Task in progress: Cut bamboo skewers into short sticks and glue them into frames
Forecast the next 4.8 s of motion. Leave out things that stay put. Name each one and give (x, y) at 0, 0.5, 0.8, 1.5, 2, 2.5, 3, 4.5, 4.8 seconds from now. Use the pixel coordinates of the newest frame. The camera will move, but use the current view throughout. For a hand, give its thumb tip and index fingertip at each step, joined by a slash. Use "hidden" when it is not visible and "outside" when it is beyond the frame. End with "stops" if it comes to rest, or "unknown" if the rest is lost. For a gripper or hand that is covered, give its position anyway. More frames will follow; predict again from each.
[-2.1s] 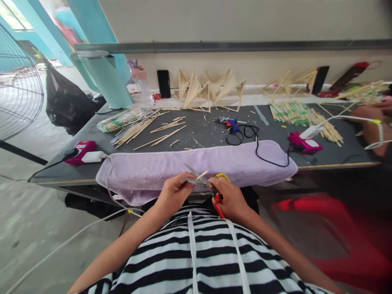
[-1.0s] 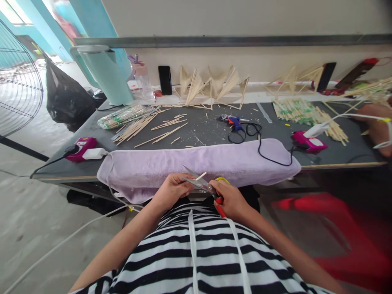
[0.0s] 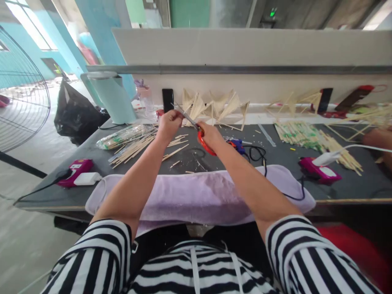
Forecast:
scissors with red and yellow handles: (198, 129) (195, 140) (197, 140) (195, 142) (196, 142) (193, 142) (194, 141) stops
short bamboo stick: (184, 114) (183, 124) stops
left hand: (183, 117)/(183, 121) (181, 127)/(181, 132) (181, 129)/(182, 130) (181, 127)/(180, 131) (182, 128)/(180, 132) (181, 131)/(181, 131) (180, 133)/(179, 135) stops
right hand: (200, 134)/(195, 127) (197, 145)/(191, 136) (198, 146)/(192, 136) (197, 147)/(191, 139) (197, 146)/(192, 140) (196, 147)/(191, 141) (197, 147)/(193, 141) (199, 145)/(193, 138) (197, 146)/(192, 137)

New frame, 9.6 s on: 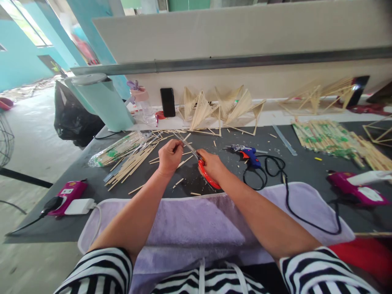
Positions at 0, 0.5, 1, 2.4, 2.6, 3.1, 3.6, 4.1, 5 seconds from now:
scissors with red and yellow handles: (200, 158) (199, 157) (199, 157) (213, 155) stops
short bamboo stick: (185, 139) (185, 139) (185, 139) (187, 147) (192, 154) (199, 159) (199, 160) hidden hidden
left hand: (179, 147)/(182, 148) (181, 146)/(183, 151) (180, 147)/(183, 150) (186, 150)/(186, 152) (192, 156)/(191, 158) (195, 163)/(196, 163) (194, 164)/(196, 164) (152, 144)/(153, 145) (161, 176)/(161, 174)
right hand: (200, 163)/(194, 157) (199, 163)/(195, 156) (199, 164)/(195, 156) (210, 160)/(215, 152) (211, 157)/(213, 151) (204, 163)/(199, 165) (201, 164)/(202, 166) (206, 152)/(204, 150) (200, 160)/(197, 157)

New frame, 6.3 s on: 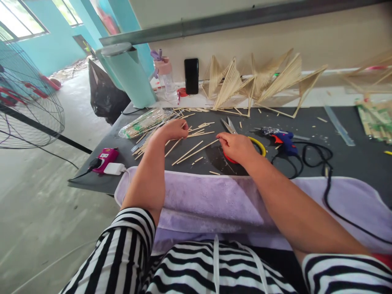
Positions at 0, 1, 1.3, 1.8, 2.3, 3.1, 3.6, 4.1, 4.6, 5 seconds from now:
long bamboo skewer: (198, 152) (198, 152) (198, 152) (198, 152) (198, 152) (198, 152) (206, 141) (230, 136) (230, 133) (230, 131)
small bunch of bamboo sticks: (175, 145) (180, 141) (182, 139) (180, 132) (176, 134) (188, 159) (192, 154) stops
left hand: (186, 136)/(188, 135) (187, 140)/(191, 138) (186, 141)/(191, 140) (188, 124)/(192, 120) (187, 138)/(190, 137) (198, 156)/(198, 155) (197, 147)/(198, 146) (187, 147)/(186, 148) (182, 151)/(184, 151) (192, 132)/(193, 131)
right hand: (222, 140)/(216, 138) (212, 153)/(206, 154) (215, 149)/(208, 149) (215, 147)/(208, 147) (216, 147)/(209, 147) (222, 138)/(216, 137) (220, 138)/(220, 141) (224, 131)/(221, 136) unknown

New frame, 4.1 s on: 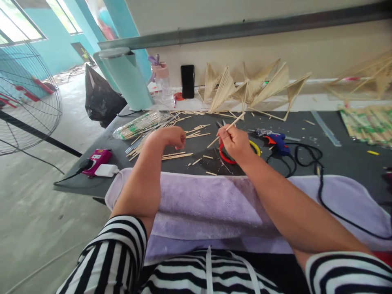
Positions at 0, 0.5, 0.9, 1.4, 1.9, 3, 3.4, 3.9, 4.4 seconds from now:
long bamboo skewer: (226, 130) (224, 128) (223, 126) (214, 135) (232, 125) (234, 119) stops
thin bamboo stick: hidden hidden (188, 119) (208, 138) (228, 123) (229, 120) stops
left hand: (183, 148)/(182, 149) (178, 151)/(180, 152) (188, 132)/(189, 131) (213, 125)/(211, 119) (220, 137)/(215, 143) (217, 146)/(212, 147) (218, 146)/(218, 145) (218, 147)/(217, 146) (219, 146)/(216, 147)

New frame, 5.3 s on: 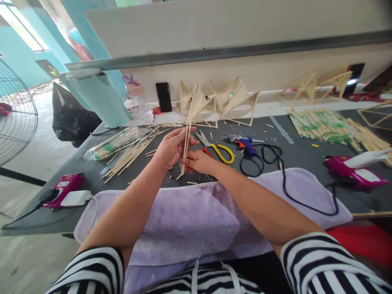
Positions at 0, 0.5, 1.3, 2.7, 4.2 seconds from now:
long bamboo skewer: (187, 145) (186, 146) (208, 129) (185, 145) (167, 133)
thin bamboo stick: (185, 147) (184, 149) (206, 132) (183, 148) (165, 135)
left hand: (188, 129)/(194, 129) (188, 130)/(196, 131) (197, 157)/(204, 140) (188, 129)/(194, 131) (174, 121)/(175, 130)
right hand: (177, 162)/(184, 166) (177, 164)/(184, 168) (199, 135)/(200, 140) (179, 163)/(183, 167) (218, 153)/(217, 151)

